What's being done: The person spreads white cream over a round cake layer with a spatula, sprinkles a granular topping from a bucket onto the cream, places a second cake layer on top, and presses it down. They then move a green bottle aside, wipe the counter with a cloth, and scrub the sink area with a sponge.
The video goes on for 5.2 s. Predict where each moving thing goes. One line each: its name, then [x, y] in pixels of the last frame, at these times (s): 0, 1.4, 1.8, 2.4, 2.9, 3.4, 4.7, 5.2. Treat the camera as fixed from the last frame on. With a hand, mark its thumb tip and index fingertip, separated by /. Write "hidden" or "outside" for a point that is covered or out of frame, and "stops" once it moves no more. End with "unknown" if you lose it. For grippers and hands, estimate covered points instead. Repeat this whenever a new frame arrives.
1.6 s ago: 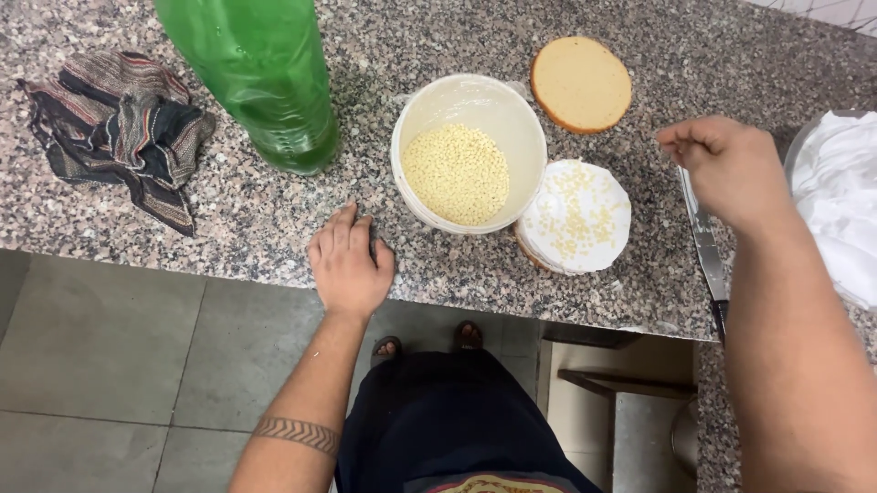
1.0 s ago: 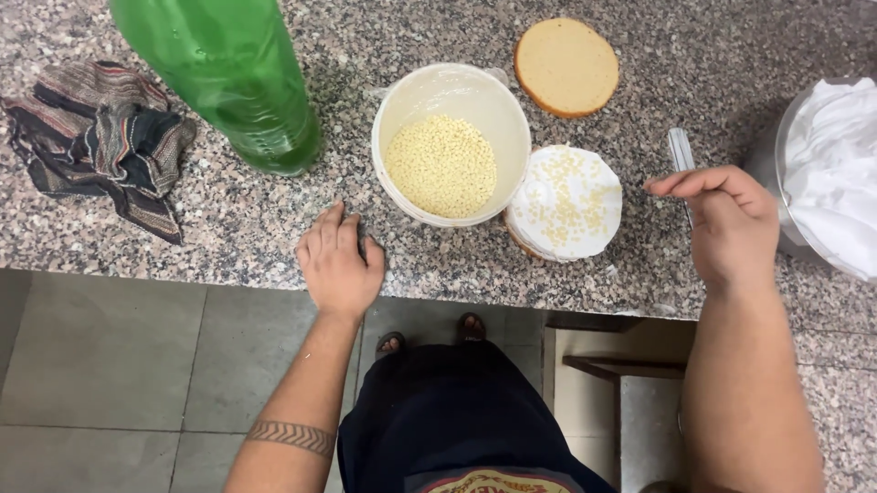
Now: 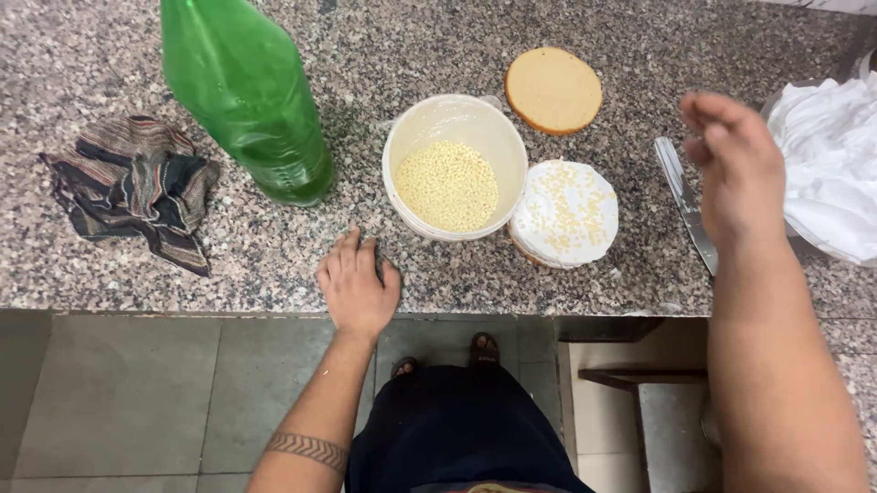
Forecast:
plain round sponge cake layer: [554, 90] [540, 97] [556, 106] [572, 117] [575, 195] [560, 210] stops
metal icing spatula with black handle: [696, 226] [696, 226] [696, 226] [696, 226] [696, 226] [685, 229] [732, 257] [729, 247]
left hand: [385, 263]/[369, 238] [420, 225]/[402, 203] [422, 231]/[407, 208] [417, 247]/[400, 219] [431, 252]/[417, 227] [504, 243]/[500, 212] [593, 259]/[610, 224] [592, 258]/[608, 217]
right hand: [716, 131]/[707, 102] [580, 85]/[588, 60] [576, 80]/[573, 74] [605, 120]/[597, 101] [611, 229]/[603, 211] [688, 286]/[694, 268] [793, 299]/[782, 269] [821, 290]/[790, 236]

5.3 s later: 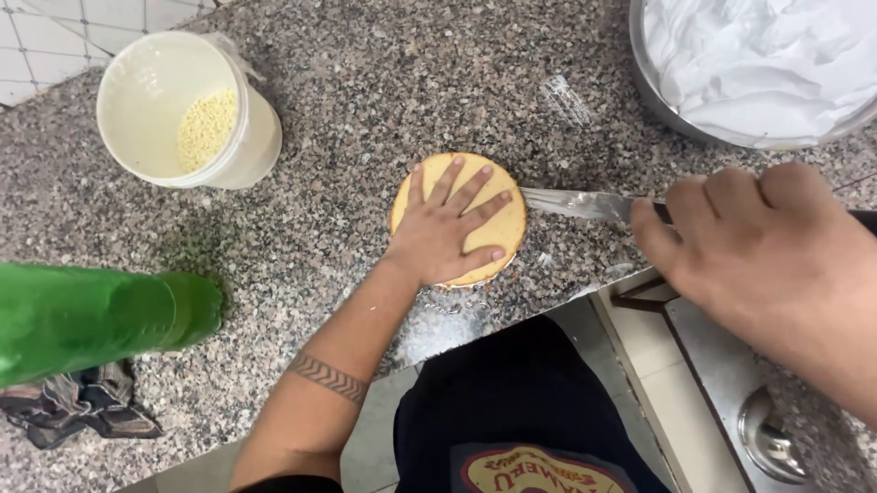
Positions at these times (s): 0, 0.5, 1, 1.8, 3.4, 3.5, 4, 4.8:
metal icing spatula with black handle: [619, 207] [583, 233] [518, 283] [486, 72] [703, 150] [685, 145] [601, 164] [562, 235]
left hand: [503, 254]/[506, 195] [506, 253]/[516, 204] [494, 229]/[494, 173] [252, 403]/[215, 373] [513, 246]/[517, 194] [510, 241]/[516, 192] [512, 241]/[508, 186] [506, 248]/[507, 191]
right hand: [715, 238]/[661, 187] [660, 251]/[682, 219] [579, 325]/[575, 252] [475, 57]/[468, 59] [754, 137]/[779, 159] [741, 159]/[743, 130] [738, 176]/[742, 162] [639, 252]/[659, 235]

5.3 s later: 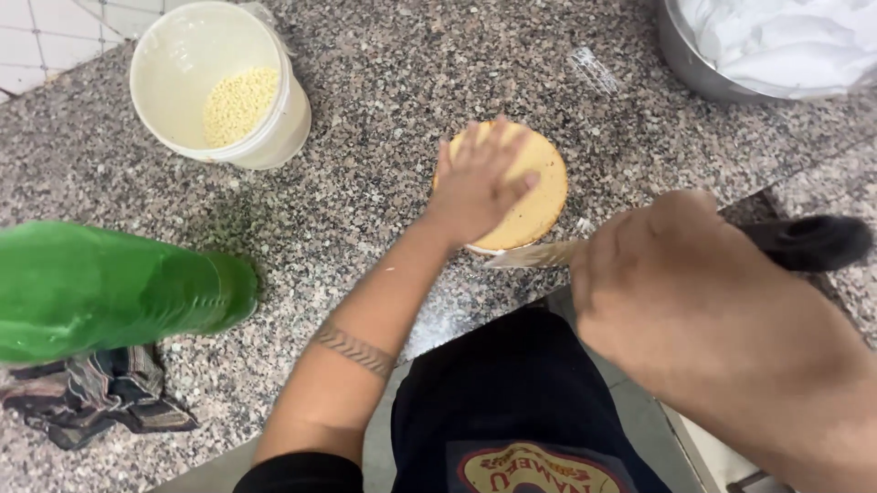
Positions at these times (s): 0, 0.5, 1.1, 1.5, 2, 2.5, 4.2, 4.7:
metal icing spatula with black handle: [562, 253] [655, 237] [682, 310] [642, 268] [786, 272] [665, 245] hidden [554, 111]
left hand: [538, 190]/[530, 140] [407, 289]/[409, 243] [591, 434]/[583, 411] [502, 417]/[497, 409] [508, 402]/[501, 379] [362, 344]/[352, 329] [329, 325]/[308, 316] [327, 317]/[308, 311]
right hand: [657, 283]/[678, 267] [668, 331]/[679, 298] [698, 395]/[711, 365] [665, 326]/[648, 312] [805, 336]/[791, 319] [744, 306]/[722, 281] unknown

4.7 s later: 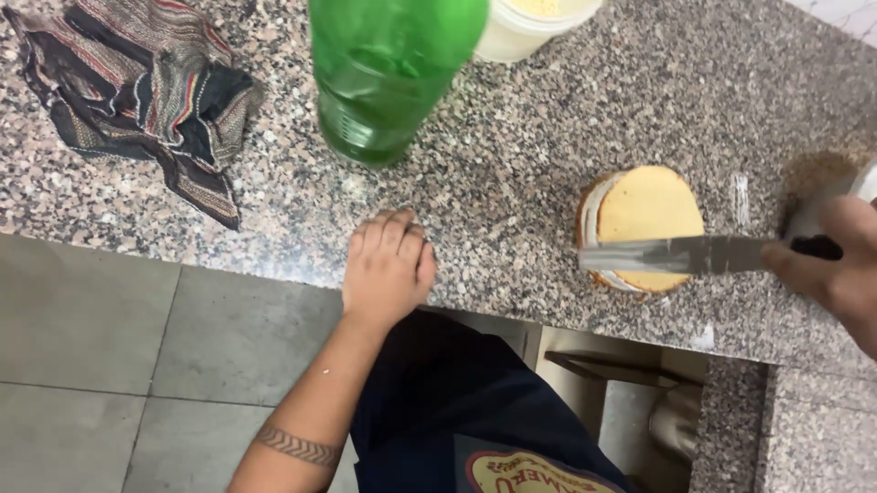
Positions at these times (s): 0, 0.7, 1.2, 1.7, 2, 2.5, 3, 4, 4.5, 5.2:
metal icing spatula with black handle: [713, 255] [710, 353] [671, 465] [629, 420] [692, 383] [611, 471] [683, 326] [579, 463] [680, 407] [634, 391]
left hand: [430, 250]/[421, 231] [417, 256]/[416, 240] [417, 249]/[413, 238] [422, 242]/[418, 231] [418, 244]/[417, 230] [421, 242]/[420, 226] [421, 246]/[421, 229] [421, 239]/[421, 217] [656, 312]/[678, 269] [686, 313]/[700, 273]
right hand: [806, 273]/[775, 248] [674, 427]/[698, 408] outside outside/[654, 489] [650, 456]/[669, 427] outside [638, 385]/[617, 375] outside [660, 492]/[648, 475] [646, 482]/[638, 457]

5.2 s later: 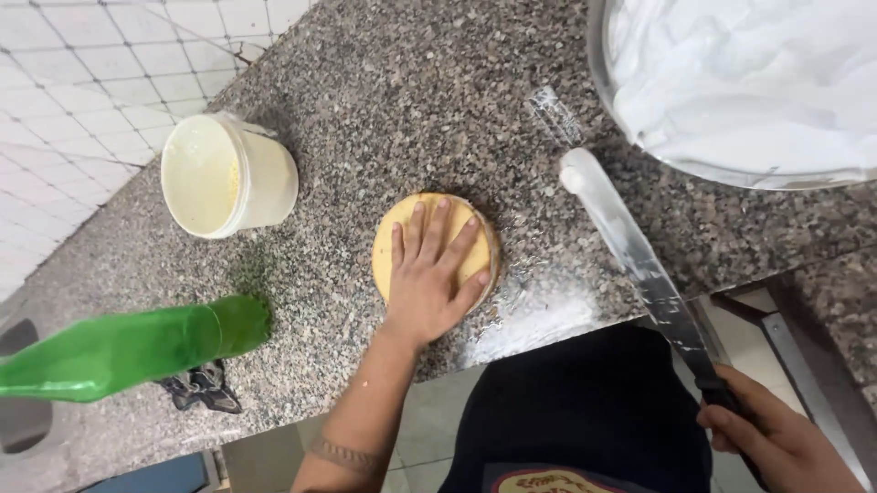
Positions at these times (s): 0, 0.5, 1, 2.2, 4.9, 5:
metal icing spatula with black handle: [663, 301] [591, 297] [571, 274] hidden hidden hidden
left hand: [487, 273]/[475, 221] [484, 264]/[475, 217] [473, 270]/[458, 221] [270, 387]/[245, 376] [323, 200]/[372, 180] [307, 213]/[360, 189]
right hand: [729, 410]/[728, 374] [649, 392]/[646, 350] [633, 369]/[624, 324] unknown

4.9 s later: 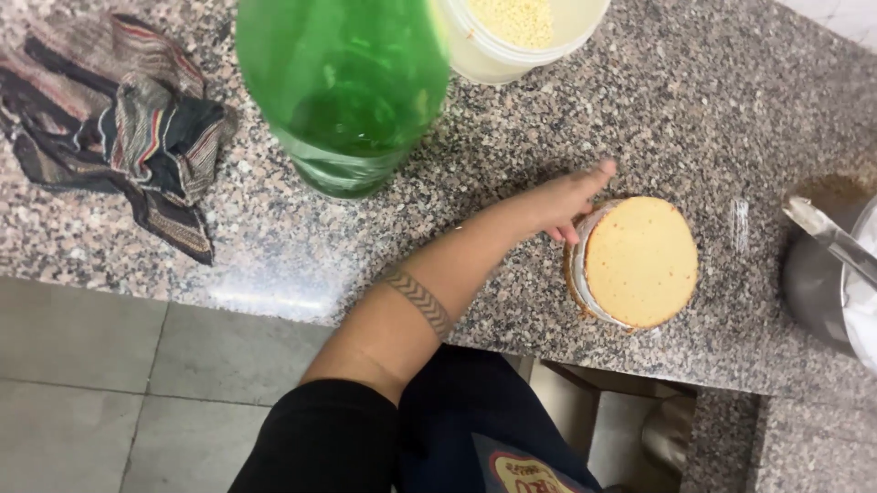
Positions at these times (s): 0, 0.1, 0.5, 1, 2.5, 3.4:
metal icing spatula with black handle: hidden hidden [667, 362] [579, 469] [658, 471] [806, 367]
left hand: [611, 166]/[599, 174] [596, 163]/[588, 169] [559, 288]/[572, 286] [434, 434]/[416, 429] [606, 374]/[597, 366] [649, 313]/[666, 280]

